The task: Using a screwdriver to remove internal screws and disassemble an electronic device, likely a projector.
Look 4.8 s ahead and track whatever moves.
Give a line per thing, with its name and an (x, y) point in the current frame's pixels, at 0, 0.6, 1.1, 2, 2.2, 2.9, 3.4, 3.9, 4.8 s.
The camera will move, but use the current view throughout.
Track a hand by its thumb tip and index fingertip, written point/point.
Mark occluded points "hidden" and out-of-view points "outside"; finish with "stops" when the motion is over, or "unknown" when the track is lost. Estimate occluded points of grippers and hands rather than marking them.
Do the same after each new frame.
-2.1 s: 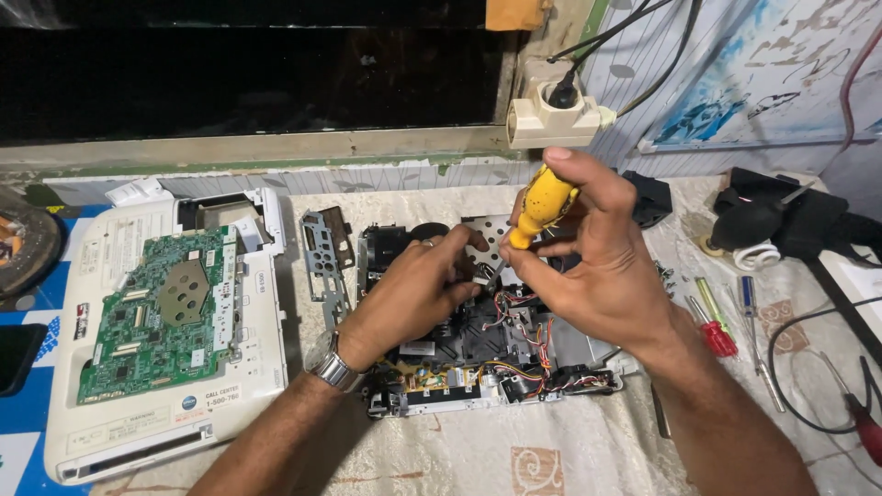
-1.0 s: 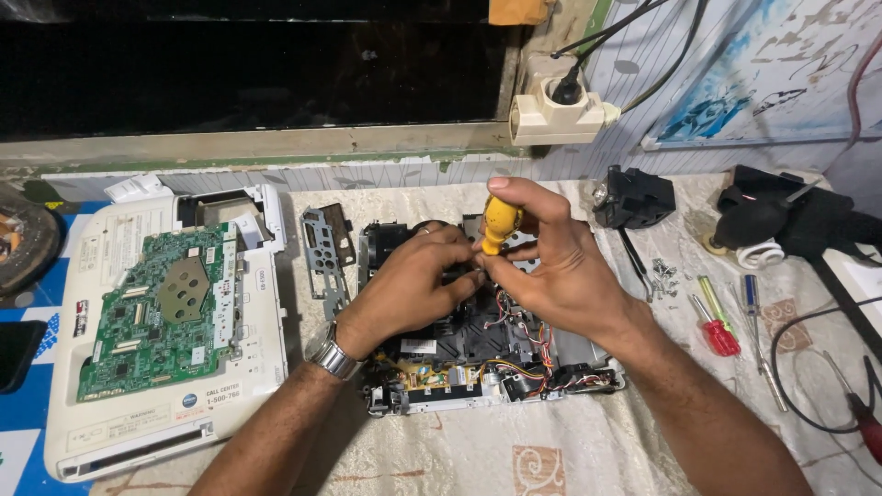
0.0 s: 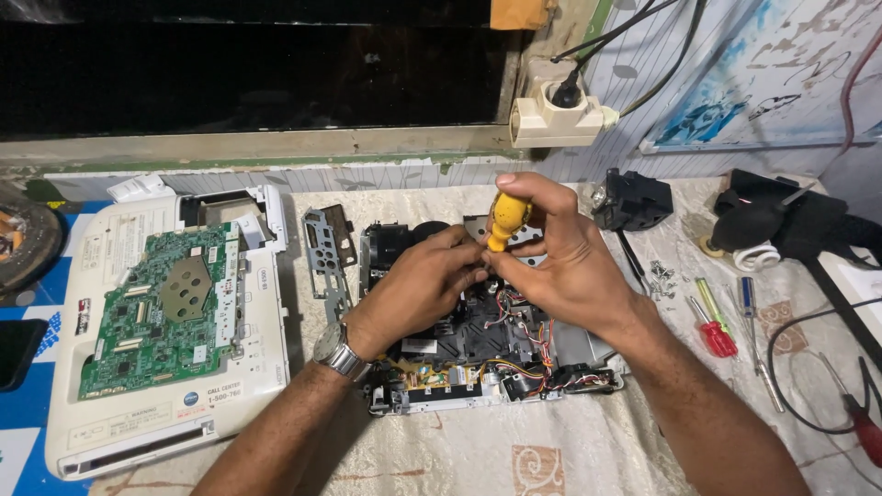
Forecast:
yellow-handled screwdriver: (504, 227) (511, 224) (511, 224) (514, 224) (515, 222) (522, 216) stops
left hand: (485, 277)/(494, 261) (486, 274)/(479, 274) (487, 275)/(483, 270) (485, 275)/(482, 271) (475, 274)/(485, 267) (467, 274)/(498, 239) (484, 279)/(498, 253) (488, 279)/(494, 265) (485, 274)/(500, 255)
right hand: (491, 261)/(512, 185) (493, 257)/(521, 181) (494, 259)/(523, 182) (496, 253)/(524, 177) (493, 253)/(526, 174) (494, 240)/(534, 172) (493, 244)/(532, 176) (493, 242)/(531, 173) (497, 239)/(539, 170)

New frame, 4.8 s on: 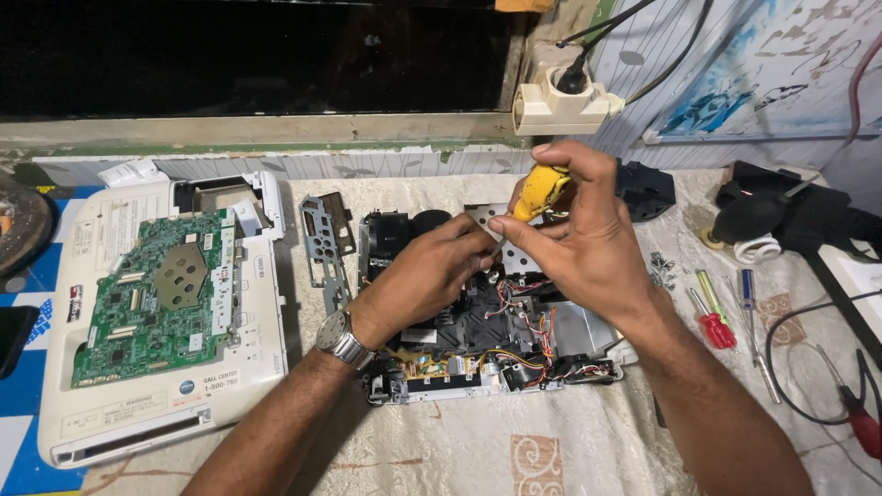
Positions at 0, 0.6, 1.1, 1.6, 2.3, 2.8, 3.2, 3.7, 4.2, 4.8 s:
yellow-handled screwdriver: (531, 203) (525, 206) (523, 210) (523, 208) (525, 206) (526, 206) (524, 207) (674, 157) (621, 211) (617, 236)
left hand: (486, 264)/(501, 244) (475, 264)/(490, 253) (464, 261)/(489, 248) (469, 263)/(489, 250) (467, 259)/(491, 245) (469, 262)/(490, 255) (443, 226)/(446, 204) (415, 196)/(368, 191) (430, 203)/(377, 215) (430, 203)/(379, 219)
right hand: (500, 228)/(545, 157) (497, 231)/(541, 160) (495, 234)/(535, 168) (495, 232)/(533, 165) (495, 232)/(537, 165) (496, 232)/(536, 163) (491, 229)/(537, 156) (633, 157)/(713, 68) (594, 219)/(612, 205) (574, 210)/(582, 222)

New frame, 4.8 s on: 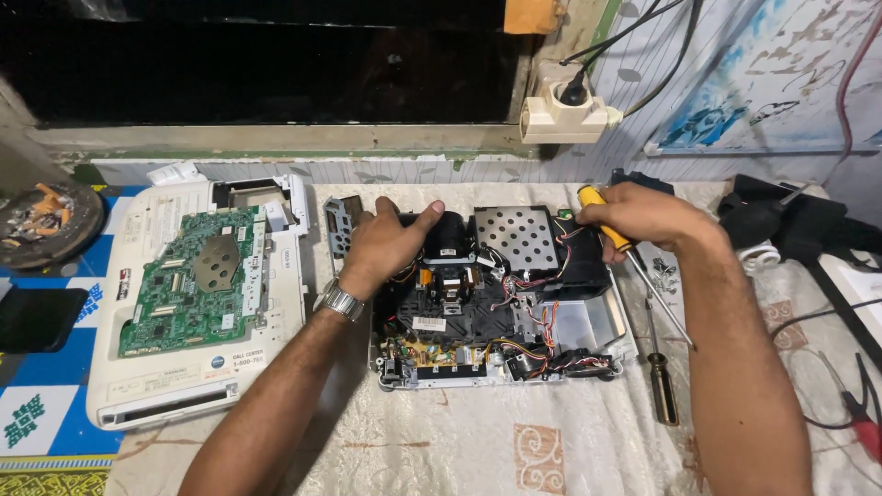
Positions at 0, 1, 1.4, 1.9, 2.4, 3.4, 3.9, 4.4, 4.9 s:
yellow-handled screwdriver: (620, 241) (654, 243) (664, 247) (671, 252) (739, 237) (579, 265) (574, 265) (560, 273) (518, 210)
left hand: (445, 204)/(397, 220) (434, 184)/(390, 189) (436, 185)/(399, 197) (442, 192)/(401, 195) (436, 194)/(401, 194) (435, 195)/(399, 196) (433, 197)/(401, 195) (433, 198)/(403, 193) (430, 206)/(390, 199)
right hand: (579, 215)/(588, 228) (606, 210)/(628, 231) (615, 213)/(633, 231) (623, 211)/(642, 232) (777, 164)/(731, 174) (554, 286)/(577, 235) (554, 286)/(566, 243) (544, 295)/(536, 268) (500, 217)/(528, 191)

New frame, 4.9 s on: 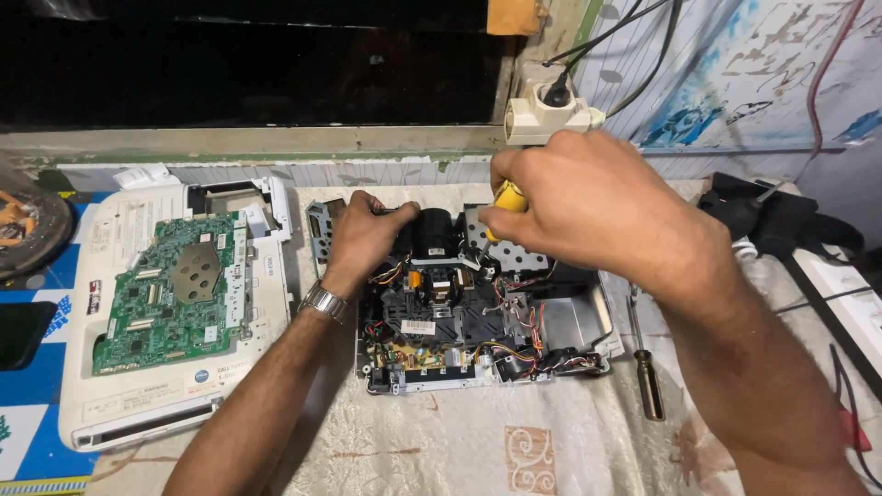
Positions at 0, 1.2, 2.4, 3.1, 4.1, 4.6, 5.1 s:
yellow-handled screwdriver: (504, 209) (488, 222) (488, 204) (494, 209) (504, 207) (503, 212) (505, 196)
left hand: (416, 206)/(374, 200) (415, 204)/(374, 217) (479, 242)/(482, 234) (492, 251)/(487, 244) (484, 269)/(475, 240) (466, 264)/(479, 245) (468, 263)/(477, 252)
right hand: (487, 217)/(514, 191) (488, 215)/(492, 199) (488, 182)/(474, 141) (501, 181)/(487, 142) (499, 194)/(492, 149) (498, 190)/(492, 157) (476, 230)/(471, 158)

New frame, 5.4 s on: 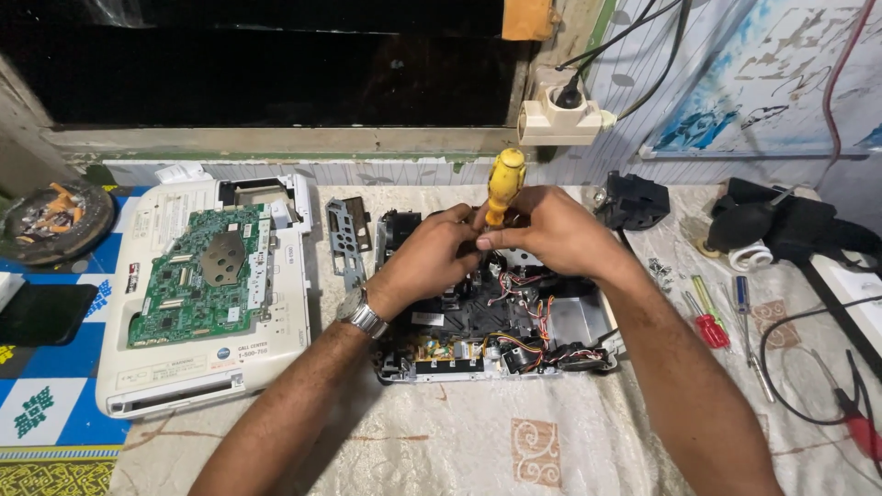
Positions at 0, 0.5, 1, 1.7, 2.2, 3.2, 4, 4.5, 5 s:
yellow-handled screwdriver: (499, 200) (491, 201) (490, 201) (521, 184) (586, 156) (854, 123) (695, 158) (561, 192) (558, 187)
left hand: (475, 260)/(477, 251) (476, 258)/(474, 250) (479, 259)/(477, 253) (480, 256)/(474, 255) (496, 268)/(505, 250) (647, 269)/(646, 266) (548, 259)/(551, 255) (475, 250)/(478, 242) (515, 311)/(511, 276)
right hand: (478, 240)/(476, 223) (489, 243)/(471, 223) (483, 243)/(467, 220) (510, 228)/(482, 214) (559, 209)/(532, 186) (800, 146)/(845, 106) (637, 190)/(777, 60) (535, 226)/(584, 113) (537, 222)/(572, 120)

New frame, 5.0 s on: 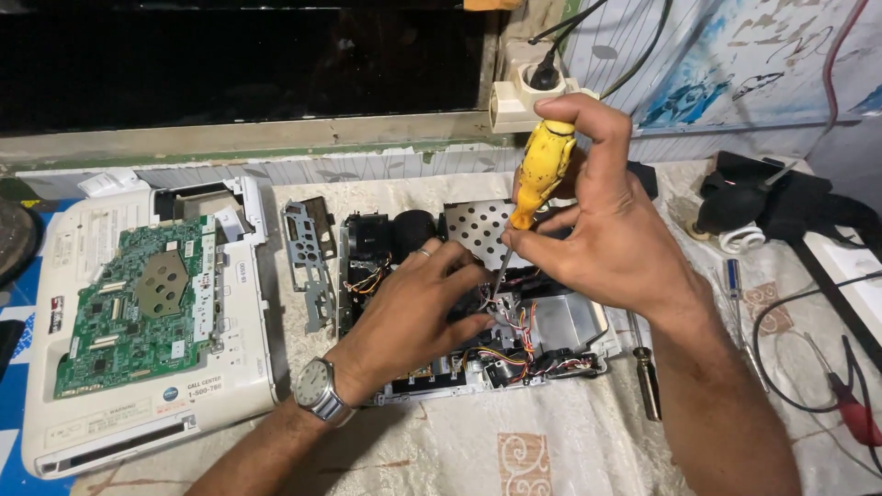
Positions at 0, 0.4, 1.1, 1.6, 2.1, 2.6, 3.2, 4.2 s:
yellow-handled screwdriver: (532, 193) (527, 189) (514, 225) (517, 237) (518, 235) (522, 240) (524, 241) (498, 251)
left hand: (494, 325)/(488, 284) (467, 288)/(473, 284) (492, 295)/(482, 285) (497, 290)/(492, 280) (496, 293)/(491, 277) (493, 296)/(493, 280) (486, 295)/(493, 289) (504, 291)/(493, 268)
right hand: (511, 232)/(545, 115) (504, 235)/(541, 122) (499, 255)/(510, 185) (498, 265)/(507, 205) (492, 268)/(502, 214) (499, 267)/(484, 218) (499, 234)/(531, 217) (489, 238)/(475, 215)

